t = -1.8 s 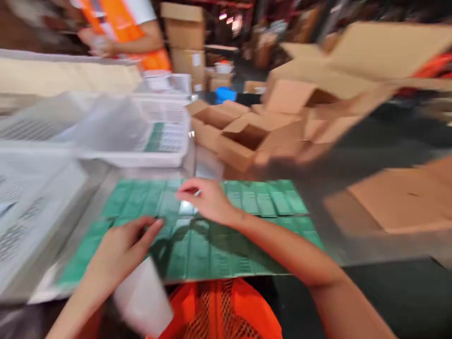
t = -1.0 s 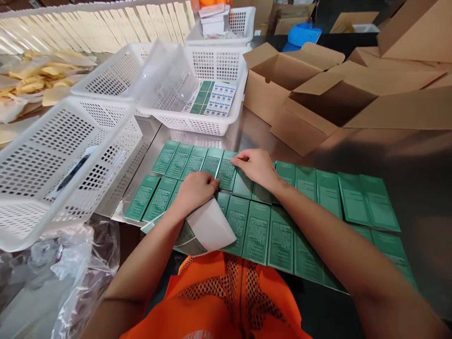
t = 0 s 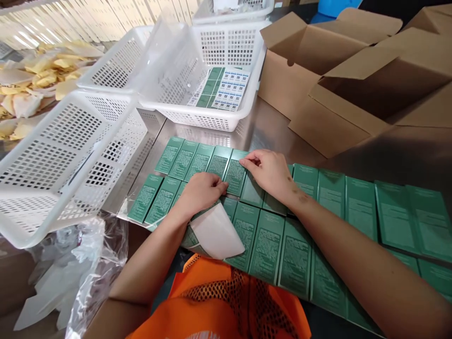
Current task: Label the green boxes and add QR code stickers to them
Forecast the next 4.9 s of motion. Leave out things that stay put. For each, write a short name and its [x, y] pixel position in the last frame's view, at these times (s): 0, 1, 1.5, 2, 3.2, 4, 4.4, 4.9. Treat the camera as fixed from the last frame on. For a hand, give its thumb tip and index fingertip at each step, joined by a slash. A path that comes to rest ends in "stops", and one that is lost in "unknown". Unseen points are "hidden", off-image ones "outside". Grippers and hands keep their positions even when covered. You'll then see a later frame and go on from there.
white backing sheet of green labels: [212, 232] [207, 245] [183, 253] [173, 241] [222, 266] [206, 229] [214, 230] [234, 248]
green text label: hidden hidden [178, 212] [254, 250] [257, 184] hidden hidden [259, 182]
green text label: hidden hidden hidden hidden [219, 302] [195, 309] [247, 278] hidden
green text label: hidden hidden hidden hidden [204, 258] [187, 233] [216, 217] [240, 231]
green text label: hidden hidden hidden hidden hidden hidden [186, 208] [202, 218]
green text label: hidden hidden hidden hidden hidden hidden [234, 275] [256, 287]
left hand: [226, 183]/[221, 196] [188, 155]/[198, 165] [179, 185]/[192, 181] [175, 178]/[171, 184] [245, 195]/[240, 205] [151, 109]/[157, 120] [185, 200]/[175, 147] [202, 206]/[184, 209]
right hand: [241, 161]/[244, 165] [213, 207]/[218, 183] [201, 198]/[193, 202] [268, 247]/[265, 257] [256, 172]/[263, 174] [227, 250]/[262, 187] [260, 220]/[259, 194] [295, 238]/[291, 217]

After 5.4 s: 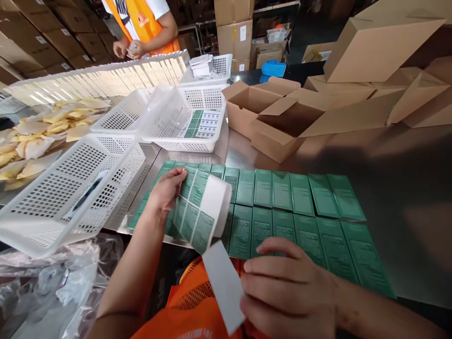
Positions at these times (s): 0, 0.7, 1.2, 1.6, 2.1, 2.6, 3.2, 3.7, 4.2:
white backing sheet of green labels: [199, 207] [220, 242] [225, 240] [225, 239] [203, 228] [216, 211] [206, 241] [244, 260] [249, 255]
green text label: [225, 285] [247, 188] stops
green text label: [198, 188] [232, 234] [236, 228] [236, 227] [208, 215] [222, 201] [276, 212] [267, 189] [266, 189]
green text label: [187, 182] [234, 215] [239, 213] [239, 212] [202, 198] [213, 184] [221, 196] [253, 220] [255, 217]
green text label: [203, 232] [201, 261] [207, 254] [207, 252] [195, 249] [214, 237] [186, 274] [227, 286] [233, 281]
left hand: [191, 170]/[185, 175] [242, 196]/[233, 206] [242, 197]/[236, 205] [243, 198]/[235, 207] [198, 177]/[190, 195] [198, 166]/[198, 185] [223, 169]/[223, 189] [259, 197]/[254, 207] [257, 197]/[252, 207]
right hand: [256, 283]/[249, 291] [249, 178]/[251, 180] [248, 179]/[251, 181] [247, 181]/[251, 166] [242, 205]/[241, 178] [234, 201]/[237, 189] [277, 193]/[277, 190] [270, 176]/[270, 177] [268, 179]/[267, 181]

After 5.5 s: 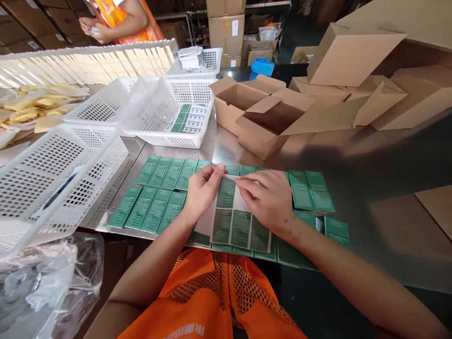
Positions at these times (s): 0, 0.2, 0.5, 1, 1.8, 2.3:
white backing sheet of green labels: [232, 218] [236, 217] [223, 206] [237, 222] [260, 248] [260, 243]
green text label: [226, 193] [228, 202] [281, 248] [322, 182] [270, 186] [266, 187]
green text label: [260, 235] [269, 240] [243, 220] [264, 236] [301, 265] [303, 255]
left hand: [223, 166]/[224, 176] [227, 174]/[222, 182] [214, 172]/[211, 167] unknown
right hand: [241, 183]/[234, 184] [237, 200]/[229, 206] [298, 237]/[293, 248] [356, 171]/[351, 167] [271, 173]/[274, 174] [267, 177]/[269, 178]

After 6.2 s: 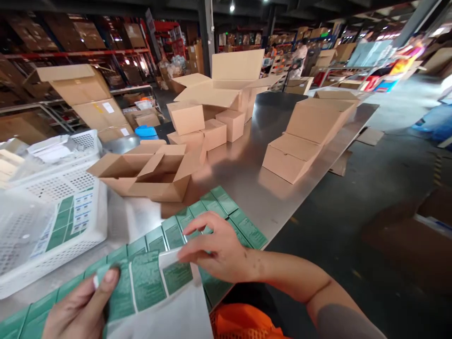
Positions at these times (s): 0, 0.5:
white backing sheet of green labels: [155, 297] outside
green text label: [177, 275] [204, 201]
right hand: [182, 260]/[180, 263] [202, 189]/[202, 185]

